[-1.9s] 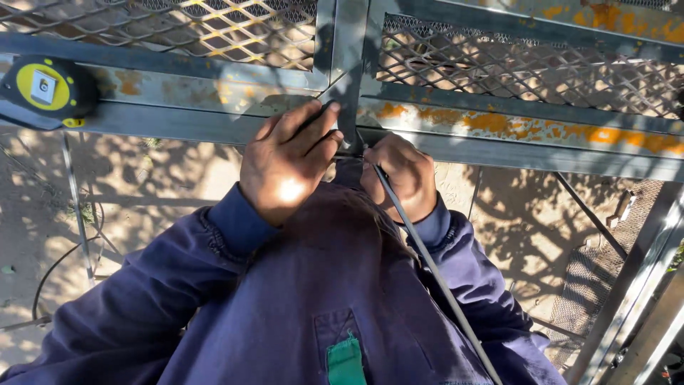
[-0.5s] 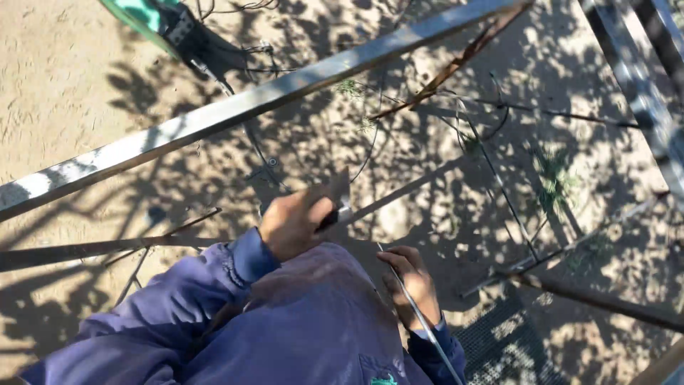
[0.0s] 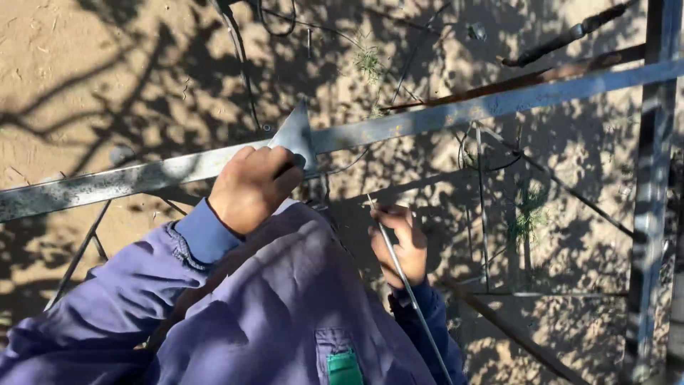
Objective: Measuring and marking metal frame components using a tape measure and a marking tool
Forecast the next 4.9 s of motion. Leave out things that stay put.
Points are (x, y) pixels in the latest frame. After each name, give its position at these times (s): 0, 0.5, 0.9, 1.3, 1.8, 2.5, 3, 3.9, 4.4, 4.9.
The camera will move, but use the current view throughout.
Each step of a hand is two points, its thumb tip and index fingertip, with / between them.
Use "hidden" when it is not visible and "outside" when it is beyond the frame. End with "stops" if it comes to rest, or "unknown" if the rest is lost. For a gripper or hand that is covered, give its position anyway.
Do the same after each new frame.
triangular metal square: (295, 141) (308, 124) stops
long metal scribing rod: (411, 297) (434, 213) (434, 205) (433, 207) (434, 204) (426, 215) (438, 210) (442, 203) (460, 224) (445, 237)
left hand: (304, 179)/(292, 172) (304, 167)/(302, 113) (304, 166)/(301, 118) (311, 160)/(302, 118) stops
right hand: (372, 225)/(375, 214) (356, 151)/(354, 145) (353, 149)/(347, 147) (351, 153)/(345, 148) (348, 143)/(343, 139) (349, 142)/(339, 145) (346, 137)/(340, 140) (347, 140)/(351, 139) (361, 181)/(365, 176) (341, 161)/(348, 161)

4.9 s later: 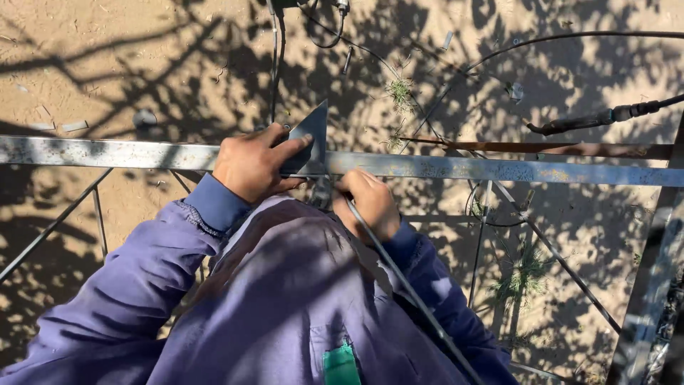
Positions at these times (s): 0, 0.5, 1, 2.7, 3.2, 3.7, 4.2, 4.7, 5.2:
yellow and black tape measure: hidden hidden outside outside (398, 300) (367, 138) (426, 3) outside outside
triangular metal square: (311, 144) (314, 184) outside hidden hidden hidden hidden hidden hidden
long metal scribing rod: (413, 291) (374, 270) outside hidden hidden hidden hidden hidden hidden
left hand: (302, 182)/(306, 143) (301, 210)/(316, 172) outside outside (351, 287)/(354, 278) (340, 149)/(343, 147) (392, 11)/(389, 9) outside outside
right hand: (333, 189)/(340, 190) (352, 302)/(344, 309) outside outside (331, 286)/(361, 281) (320, 156)/(336, 151) (383, 59)/(378, 60) outside outside

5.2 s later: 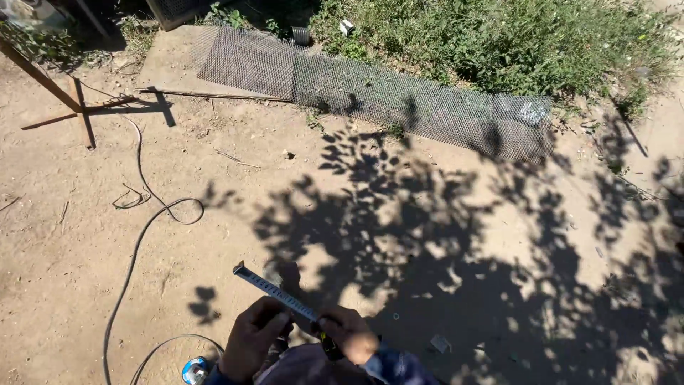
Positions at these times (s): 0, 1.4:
yellow and black tape measure: (330, 342) outside
left hand: (286, 316)/(288, 310) outside
right hand: (320, 322)/(317, 325) outside

